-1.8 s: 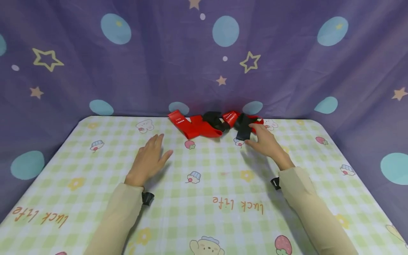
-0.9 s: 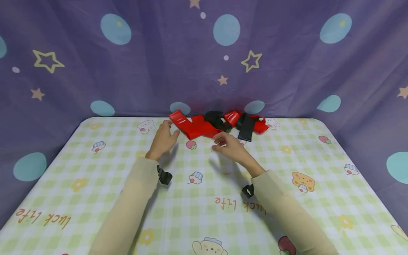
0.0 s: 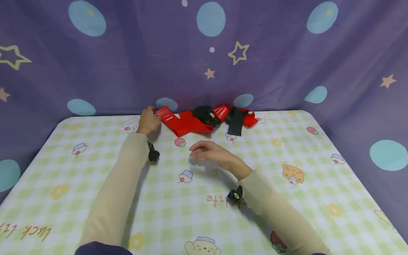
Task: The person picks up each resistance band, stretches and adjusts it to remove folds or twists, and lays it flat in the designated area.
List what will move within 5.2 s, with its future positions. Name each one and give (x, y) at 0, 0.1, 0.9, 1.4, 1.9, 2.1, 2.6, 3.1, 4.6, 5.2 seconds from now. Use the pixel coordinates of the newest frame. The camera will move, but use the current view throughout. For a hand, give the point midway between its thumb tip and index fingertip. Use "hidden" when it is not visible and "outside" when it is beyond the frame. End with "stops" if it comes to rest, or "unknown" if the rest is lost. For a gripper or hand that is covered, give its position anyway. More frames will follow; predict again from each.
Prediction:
red resistance band: (180, 125) (180, 125) (181, 126) (179, 126) (180, 129) (182, 130) (184, 130) (175, 128) (175, 141) (177, 149)
left hand: (152, 111) (151, 111) (155, 112) (157, 110) (156, 112) (157, 113) (158, 119) (163, 131) (172, 170) (175, 179)
right hand: (188, 154) (187, 157) (182, 161) (175, 159) (168, 146) (167, 142) (173, 137) (179, 131) (175, 126) (175, 126)

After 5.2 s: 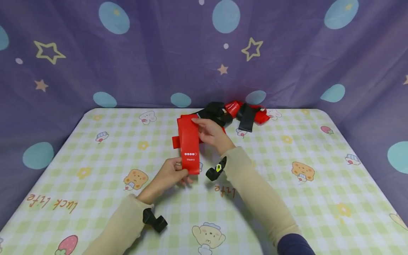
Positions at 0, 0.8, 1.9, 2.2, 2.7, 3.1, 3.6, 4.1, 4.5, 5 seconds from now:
red resistance band: (189, 139) (192, 148) (174, 162) (166, 162) (153, 165) (151, 167) (158, 165) (157, 168) stops
left hand: (185, 168) (189, 181) (178, 197) (170, 197) (153, 199) (150, 203) (152, 201) (150, 208) (151, 216) (148, 214)
right hand: (188, 119) (188, 122) (176, 124) (172, 123) (165, 125) (159, 130) (171, 128) (171, 127) stops

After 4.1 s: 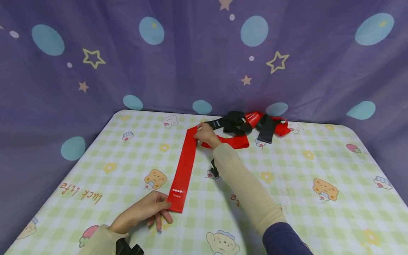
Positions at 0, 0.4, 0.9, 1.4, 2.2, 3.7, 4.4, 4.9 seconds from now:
left hand: (168, 208) (168, 215) (166, 213) (160, 209) (173, 178) (190, 150) (203, 156) (217, 150)
right hand: (191, 132) (189, 133) (189, 131) (192, 128) (197, 137) (200, 135) (203, 117) (208, 111)

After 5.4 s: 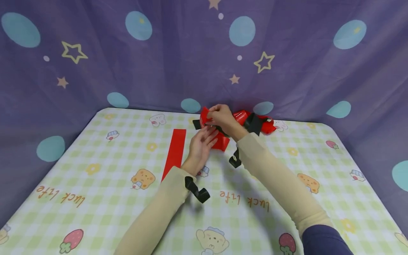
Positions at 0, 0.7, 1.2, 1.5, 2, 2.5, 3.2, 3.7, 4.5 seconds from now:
red resistance band: (218, 140) (211, 131) (208, 135) (207, 136) (207, 138) (207, 143) (207, 152) (204, 160) (196, 167)
left hand: (203, 128) (199, 126) (198, 127) (197, 126) (198, 125) (200, 125) (199, 125) (200, 126) (193, 130)
right hand: (204, 115) (207, 128) (207, 139) (207, 145) (205, 154) (204, 165) (199, 182) (195, 193) (189, 206)

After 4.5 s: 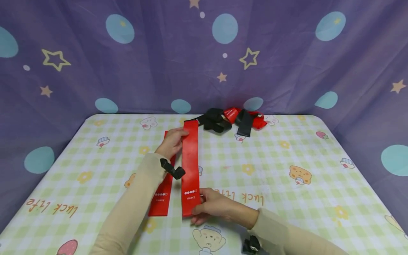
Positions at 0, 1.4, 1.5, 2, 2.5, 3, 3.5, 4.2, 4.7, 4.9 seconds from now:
red resistance band: (190, 167) (186, 174) stops
left hand: (185, 130) (175, 129) (174, 129) (174, 128) (171, 127) (174, 124) (179, 121) (186, 121) (188, 119) (189, 116)
right hand: (184, 207) (183, 224) (183, 224) (181, 223) (180, 220) (191, 221) (196, 217) (198, 216) (198, 214) (197, 211)

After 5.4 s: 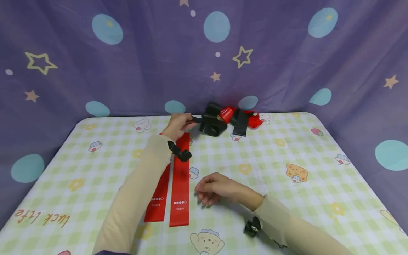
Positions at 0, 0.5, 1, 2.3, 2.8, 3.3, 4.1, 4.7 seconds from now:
black resistance band: (210, 124) (209, 126) (208, 125) (208, 140) (208, 150) (205, 159) (198, 172) (203, 168)
left hand: (188, 117) (192, 128) (194, 133) (198, 161) (200, 176) (201, 193) (197, 207) (195, 203)
right hand: (192, 191) (199, 152) (201, 137) (208, 123) (208, 122) (204, 128) (192, 140) (201, 136)

